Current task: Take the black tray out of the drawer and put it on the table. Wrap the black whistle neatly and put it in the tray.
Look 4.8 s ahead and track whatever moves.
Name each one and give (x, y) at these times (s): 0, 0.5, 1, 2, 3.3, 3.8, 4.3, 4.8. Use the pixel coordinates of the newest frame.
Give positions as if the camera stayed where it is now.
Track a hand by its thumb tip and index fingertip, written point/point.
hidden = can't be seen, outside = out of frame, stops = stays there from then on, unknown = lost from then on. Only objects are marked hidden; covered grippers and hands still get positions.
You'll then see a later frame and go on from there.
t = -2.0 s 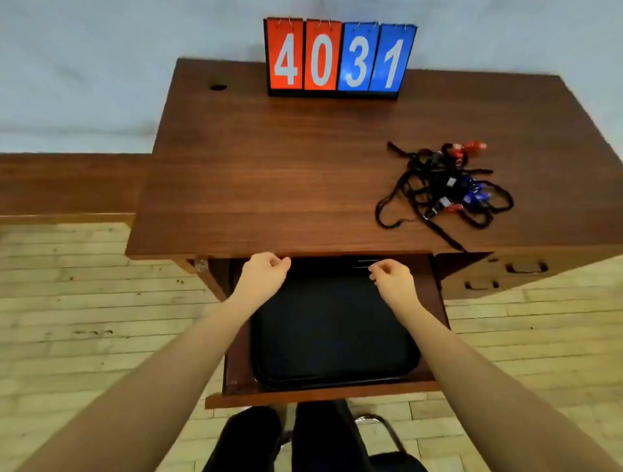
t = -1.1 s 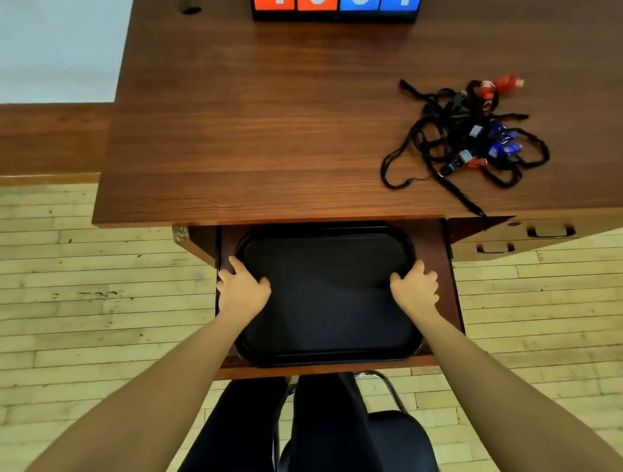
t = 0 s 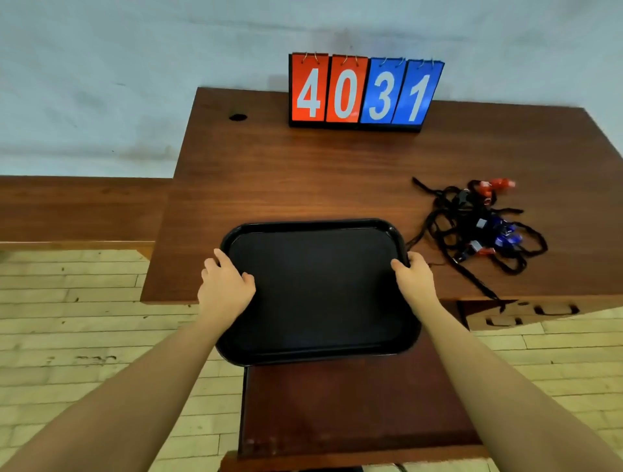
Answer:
black tray: (317, 290) (333, 242) (341, 233) (331, 237) stops
black whistle with lanyard: (462, 197) (462, 197) (462, 197) (462, 197) (422, 163) (402, 173) (392, 179) (388, 162)
left hand: (246, 270)/(214, 246) (271, 223)/(243, 201) (280, 221)/(254, 201) (433, 199)/(431, 197) (420, 161)/(422, 157) (394, 177)/(396, 174) (384, 182)/(388, 178) (379, 181)/(383, 176)
right hand: (395, 257)/(400, 252) (396, 220)/(412, 226) (399, 213)/(415, 212) (471, 197)/(467, 195) (429, 167)/(427, 165) (415, 171)/(409, 178) (420, 172)/(414, 180) (406, 156)/(399, 150)

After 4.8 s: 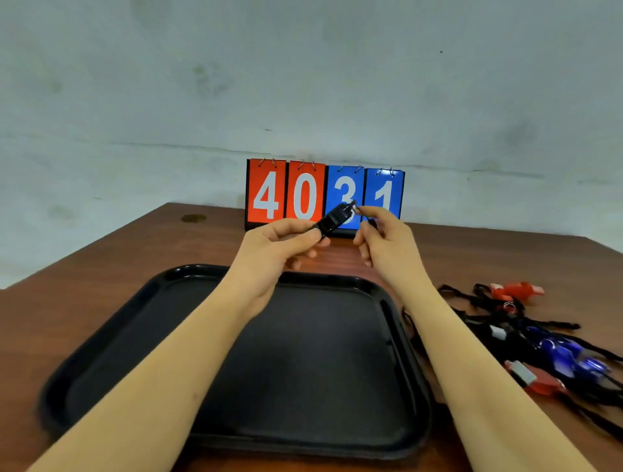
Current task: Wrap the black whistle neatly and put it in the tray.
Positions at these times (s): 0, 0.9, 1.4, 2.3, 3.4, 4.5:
black whistle with lanyard: (334, 218) (321, 227) (308, 262) (352, 267) (325, 257) (315, 232)
left hand: (317, 236)/(323, 229) (303, 237)/(310, 242) (307, 257)/(310, 249) (332, 276)/(339, 269) (308, 257)/(312, 243) (296, 237)/(299, 229)
right hand: (363, 220)/(353, 212) (364, 238)/(361, 240) (310, 274)/(301, 269) (347, 257)/(336, 256) (342, 234)/(335, 231) (317, 261)/(312, 270)

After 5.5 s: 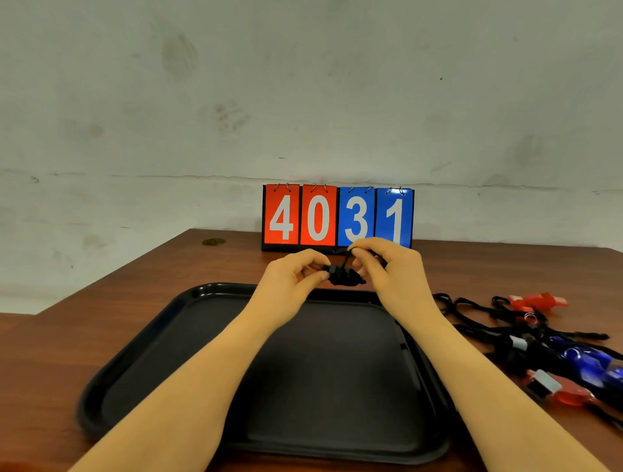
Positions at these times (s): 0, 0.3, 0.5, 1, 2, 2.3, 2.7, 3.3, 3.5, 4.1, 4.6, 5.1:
black whistle with lanyard: (344, 276) (355, 274) (348, 256) (327, 249) (348, 282) (355, 276) (334, 249) (318, 256) (325, 262) (347, 275) (347, 260) (332, 255)
left hand: (327, 270)/(334, 261) (334, 269)/(342, 261) (327, 261)/(333, 251) (311, 253)/(313, 247) (332, 277)/(338, 269) (336, 275)/(341, 267) (321, 257)/(322, 256) (304, 261)/(303, 256) (312, 264)/(312, 258) (330, 275)/(334, 271) (331, 265)/(332, 261) (322, 265)/(322, 261)
right hand: (356, 250)/(349, 244) (357, 251)/(355, 247) (357, 258)/(348, 260) (328, 273)/(324, 282) (354, 249)/(350, 243) (358, 248)/(359, 246) (338, 267)/(332, 265) (338, 267)/(328, 262) (342, 258)/(336, 255) (354, 256)/(349, 251) (361, 251)/(354, 248) (348, 251)/(342, 247)

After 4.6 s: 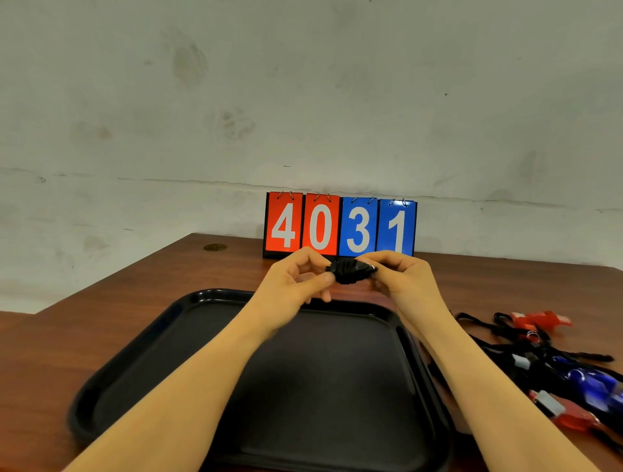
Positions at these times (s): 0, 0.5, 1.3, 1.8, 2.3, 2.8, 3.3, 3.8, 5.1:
black whistle with lanyard: (349, 271) (333, 265) (332, 274) (331, 275) (327, 276) (324, 278) (318, 275) (317, 274) (331, 275)
left hand: (332, 275)/(333, 271) (323, 275)/(323, 271) (342, 282)/(342, 252) (345, 284)/(343, 259) (340, 287)/(337, 260) (333, 287)/(331, 263) (330, 269)/(336, 266) (328, 266)/(332, 267) (341, 283)/(342, 260)
right hand: (362, 262)/(356, 258) (350, 261)/(344, 258) (346, 268)/(345, 262) (345, 265)/(347, 262) (349, 268)/(340, 261) (347, 275)/(338, 263) (336, 278)/(330, 266) (336, 278)/(328, 267) (344, 278)/(346, 274)

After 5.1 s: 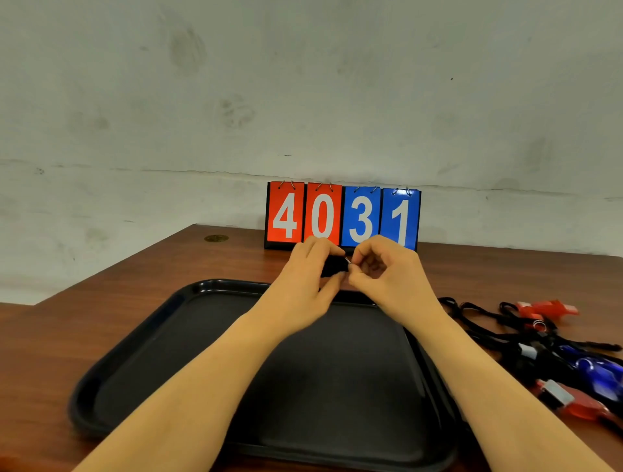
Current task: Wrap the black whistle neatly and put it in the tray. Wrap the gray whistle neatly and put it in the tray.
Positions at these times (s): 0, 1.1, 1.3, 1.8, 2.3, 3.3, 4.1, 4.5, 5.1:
black whistle with lanyard: (334, 265) (333, 260) (327, 263) (326, 267) (319, 253) (222, 286) (223, 290) stops
left hand: (344, 272)/(345, 248) (339, 271)/(333, 243) (336, 271)/(328, 245) (337, 272)/(333, 247) (327, 259)/(318, 236) (219, 291)/(213, 278) (280, 289)/(281, 281) (408, 323)/(410, 320) (562, 420)/(520, 383)
right hand: (347, 267)/(350, 263) (344, 264)/(345, 246) (339, 264)/(335, 256) (341, 260)/(346, 262) (335, 246)/(340, 248) (239, 284)/(239, 285) (319, 288)/(313, 297) (469, 328)/(446, 330) (540, 367)/(533, 380)

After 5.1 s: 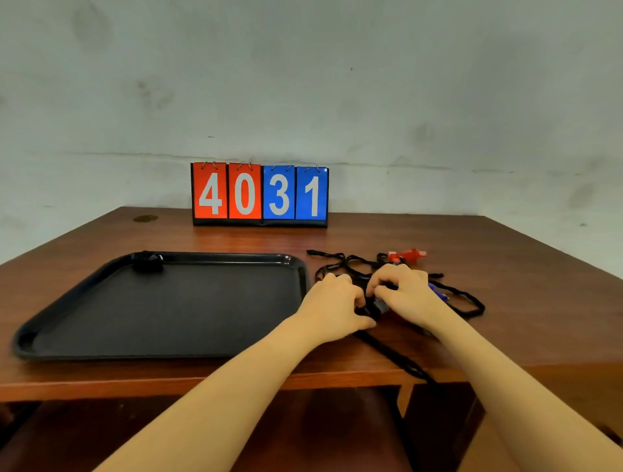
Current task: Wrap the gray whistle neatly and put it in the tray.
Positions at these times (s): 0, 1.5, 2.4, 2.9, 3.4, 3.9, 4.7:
gray whistle with lanyard: (377, 307) (220, 212) (230, 233) (241, 226) (236, 228) (243, 243) (238, 223)
left hand: (377, 316)/(363, 300) (233, 213)/(225, 193) (225, 231)/(230, 221) (228, 232)/(231, 226) (225, 229)/(225, 225) (240, 248)/(244, 235) (229, 231)/(229, 222)
right hand: (373, 288)/(365, 295) (268, 221)/(263, 230) (286, 214)/(283, 209) (292, 211)/(293, 204) (235, 252)/(225, 245) (244, 233)/(239, 228) (240, 238)/(237, 239)

